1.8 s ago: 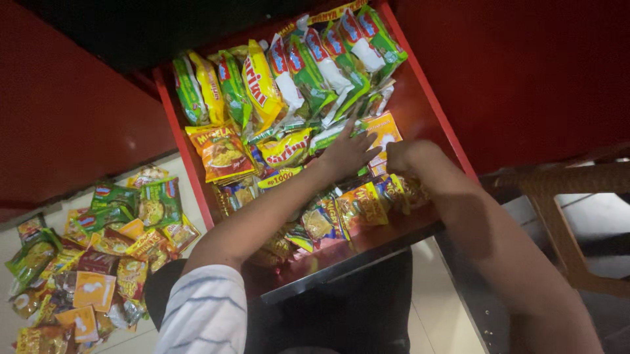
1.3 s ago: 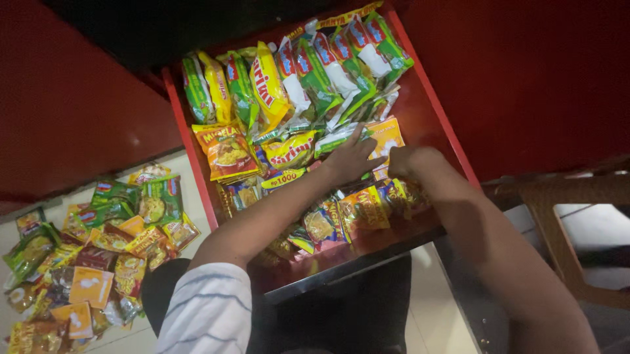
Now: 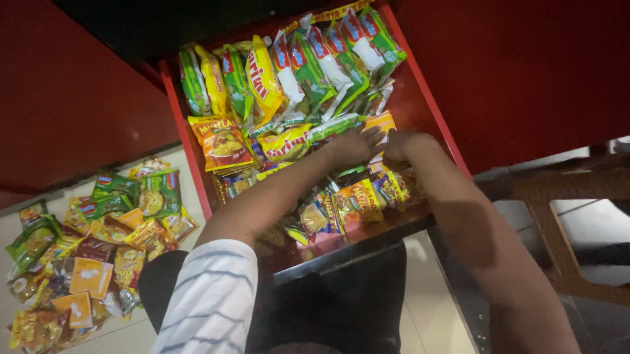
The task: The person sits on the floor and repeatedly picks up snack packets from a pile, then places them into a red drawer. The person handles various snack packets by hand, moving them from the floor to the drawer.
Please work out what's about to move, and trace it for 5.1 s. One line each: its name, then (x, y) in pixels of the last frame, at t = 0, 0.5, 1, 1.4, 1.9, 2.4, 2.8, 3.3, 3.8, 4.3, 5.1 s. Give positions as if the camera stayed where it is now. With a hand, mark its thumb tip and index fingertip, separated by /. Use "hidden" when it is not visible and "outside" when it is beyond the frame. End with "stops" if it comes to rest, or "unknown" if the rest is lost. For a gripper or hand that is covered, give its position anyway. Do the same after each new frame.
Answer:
orange sachet with white figure: (380, 128) (379, 128) (375, 127) (362, 138) (353, 141) (209, 184) (72, 292) (94, 339) (76, 301) (94, 287) (84, 302)
left hand: (371, 156)/(385, 145) (374, 157)/(386, 148) (367, 139)/(370, 129) (353, 148)/(364, 142) (334, 152)/(352, 139) (209, 201)/(212, 169) (86, 304)/(73, 271) (105, 345)/(97, 329) (113, 292)/(92, 288) (144, 287)/(109, 277) (134, 284)/(83, 276)
right hand: (388, 164)/(396, 140) (388, 163)/(392, 138) (384, 87)/(385, 80) (377, 121)/(382, 104) (374, 123)/(381, 103) (333, 131)/(338, 92) (103, 250)/(91, 198) (147, 291)/(133, 257) (146, 287)/(141, 257) (147, 296)/(137, 261) (107, 294)/(111, 255)

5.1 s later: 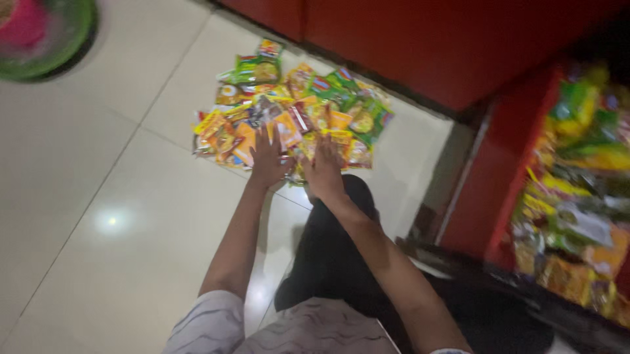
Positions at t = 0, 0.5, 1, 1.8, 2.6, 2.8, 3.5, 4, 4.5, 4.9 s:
orange sachets with white figure: (605, 253) (605, 253) (605, 253) outside (628, 259) (624, 257) outside (628, 262) stops
left hand: (297, 162)/(277, 124) (412, 161)/(431, 98) (548, 203)/outside (601, 275)/(610, 276) (573, 269)/(606, 273) (586, 264)/(601, 268) (612, 248)/(623, 250) (595, 263)/(596, 258) (605, 276)/(613, 274) (583, 279)/(583, 276)
right hand: (300, 157)/(322, 132) (403, 181)/(442, 138) (596, 228)/outside (609, 272)/(622, 263) (603, 295)/(613, 279) (598, 290)/(601, 275) (598, 270)/outside (593, 285)/(591, 280) (591, 284)/(594, 291) (587, 298)/(602, 295)

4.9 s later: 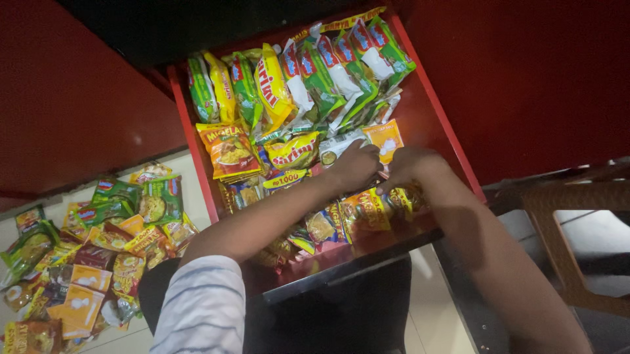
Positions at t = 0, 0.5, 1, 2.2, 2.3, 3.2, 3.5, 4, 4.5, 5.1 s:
orange sachets with white figure: (384, 141) (383, 138) (322, 157) (45, 312) (63, 298) (72, 297) (70, 302) stops
left hand: (376, 181)/(377, 177) (373, 167)/(383, 161) (308, 159)/(322, 142) (75, 315)/(51, 308) (84, 308)/(68, 292) (92, 288)/(70, 279) (94, 285)/(71, 277) (90, 281)/(64, 275) (93, 278)/(67, 271) (94, 277)/(69, 269)
right hand: (382, 196)/(399, 179) (369, 160)/(385, 154) (372, 118)/(370, 136) (111, 319)/(104, 284) (117, 314)/(107, 276) (111, 304)/(110, 261) (111, 292)/(98, 260) (104, 294)/(87, 263) (105, 286)/(92, 255) (107, 292)/(90, 255)

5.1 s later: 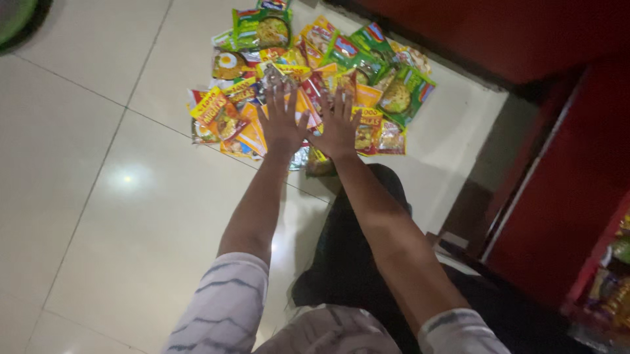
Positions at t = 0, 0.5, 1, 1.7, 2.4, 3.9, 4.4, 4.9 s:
left hand: (306, 113)/(293, 87) (318, 108)/(303, 79) (436, 103)/(439, 46) unknown
right hand: (305, 134)/(324, 91) (320, 120)/(357, 86) (389, 110)/(451, 59) outside outside outside outside outside

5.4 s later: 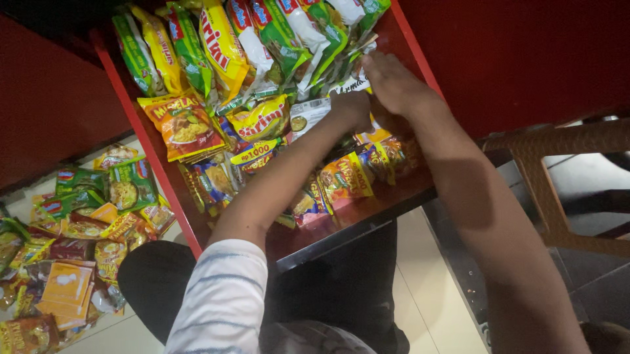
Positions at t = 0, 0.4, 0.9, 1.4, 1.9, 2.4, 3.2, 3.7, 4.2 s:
stack of orange sachets: (372, 126) (365, 96) (334, 90) (327, 105) (324, 107) (326, 107) (328, 107) (340, 101) (345, 101)
small bunch of orange sachets: hidden (368, 128) (368, 128) (369, 123) (366, 128) (370, 120) (364, 89) stops
left hand: (368, 132)/(366, 113) (358, 100)/(354, 82) (327, 97)/(314, 71) (320, 111)/(311, 86) (317, 116)/(307, 93) (319, 114)/(308, 89) (322, 113)/(314, 85) (333, 105)/(332, 76) (341, 108)/(335, 82)
right hand: (370, 59)/(369, 56) (376, 57)/(370, 50) (370, 55)/(362, 68) (376, 133)/(380, 128) (374, 113)/(374, 108) (376, 97)/(375, 96) (380, 77)/(371, 71) (368, 93)/(365, 84) (372, 108)/(363, 78)

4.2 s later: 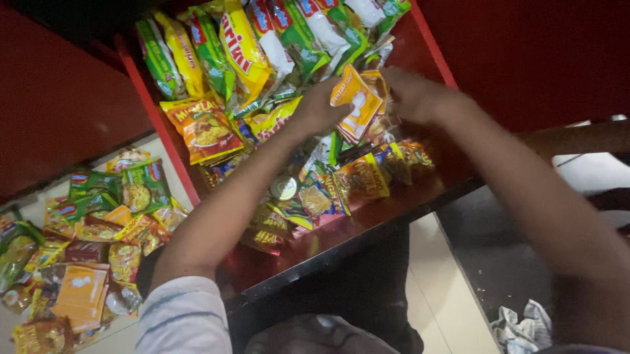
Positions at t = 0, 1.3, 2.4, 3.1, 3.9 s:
stack of orange sachets: (356, 102) (366, 107) (359, 100) (314, 109) (79, 303)
small bunch of orange sachets: (375, 90) (374, 116) (375, 109) (355, 116) (302, 159)
left hand: (353, 109)/(346, 84) (368, 130)/(367, 85) (361, 115)/(363, 108) (298, 103)/(291, 88) (51, 323)/(49, 310)
right hand: (384, 108)/(374, 79) (382, 130)/(371, 83) (383, 131)/(373, 90) (342, 112)/(353, 57) (97, 327)/(81, 269)

